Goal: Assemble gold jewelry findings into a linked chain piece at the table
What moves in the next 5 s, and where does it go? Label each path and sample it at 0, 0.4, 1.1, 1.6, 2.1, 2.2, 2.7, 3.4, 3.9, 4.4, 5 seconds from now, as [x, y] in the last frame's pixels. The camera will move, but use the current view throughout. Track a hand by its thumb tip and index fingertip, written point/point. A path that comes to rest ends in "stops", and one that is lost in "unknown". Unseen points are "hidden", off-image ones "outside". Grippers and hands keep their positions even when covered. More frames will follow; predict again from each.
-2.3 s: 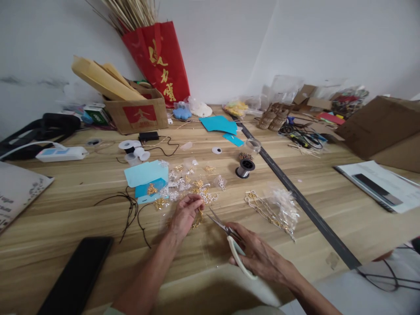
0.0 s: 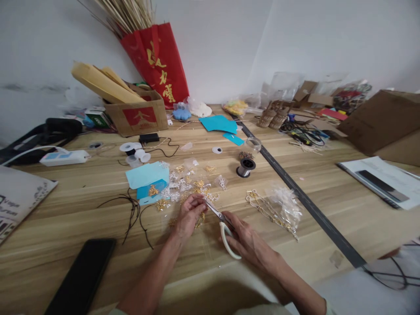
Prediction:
white-handled scissors: [224, 224] [225, 221] [225, 221] [226, 221] [241, 229] [240, 236] [231, 250] [235, 249] stops
gold linked chain piece: [201, 215] [201, 215] [201, 215] [201, 215] [201, 215] [201, 215] [204, 212] [206, 203] [209, 201] [208, 204] [207, 205]
right hand: [226, 236]/[219, 218] [230, 234]/[222, 218] [231, 235]/[224, 219] [232, 234]/[224, 222] [246, 239]/[236, 225] [248, 246]/[235, 232] [247, 257]/[228, 248] [209, 203]/[209, 204] [216, 198]/[211, 202] stops

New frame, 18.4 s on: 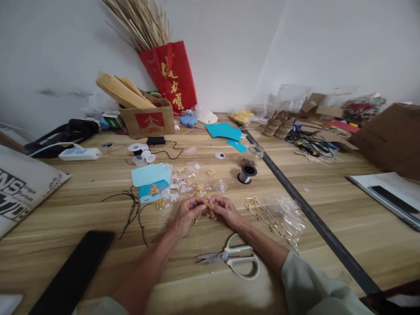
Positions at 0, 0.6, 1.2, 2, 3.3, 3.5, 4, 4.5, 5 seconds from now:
right hand: [210, 205]/[211, 209] [212, 204]/[211, 207] [215, 200]/[211, 194] [211, 207]/[213, 204] [214, 206]/[212, 206] [213, 208]/[210, 206] [212, 210]/[210, 209] stops

